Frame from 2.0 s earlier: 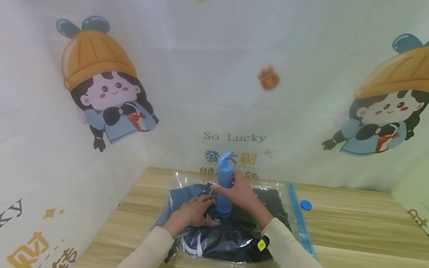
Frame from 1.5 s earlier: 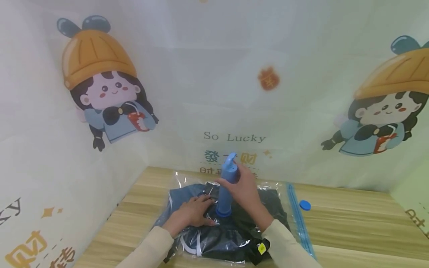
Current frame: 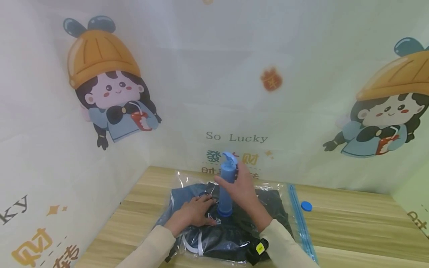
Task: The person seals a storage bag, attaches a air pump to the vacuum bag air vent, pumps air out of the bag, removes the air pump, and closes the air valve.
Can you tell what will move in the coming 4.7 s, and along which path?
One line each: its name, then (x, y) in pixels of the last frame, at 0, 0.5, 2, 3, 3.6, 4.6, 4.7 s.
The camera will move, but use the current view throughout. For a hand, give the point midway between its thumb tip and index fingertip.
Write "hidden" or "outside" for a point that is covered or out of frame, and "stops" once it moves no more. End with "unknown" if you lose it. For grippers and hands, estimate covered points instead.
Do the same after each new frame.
blue hand air pump: (227, 186) (227, 186) (221, 246) (219, 244) (236, 182) (230, 185) (230, 185)
right hand: (217, 165) (217, 165) (207, 193) (209, 240) (225, 174) (222, 178) (222, 179)

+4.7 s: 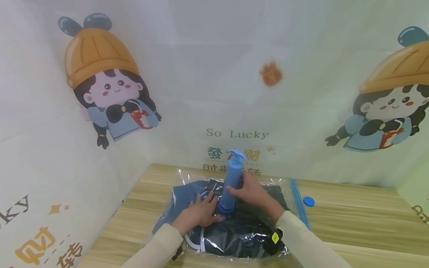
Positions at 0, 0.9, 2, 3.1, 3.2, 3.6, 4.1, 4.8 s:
right hand: (223, 176) (220, 170) (222, 164) (220, 160) (219, 161) (220, 163) (222, 164) (218, 160)

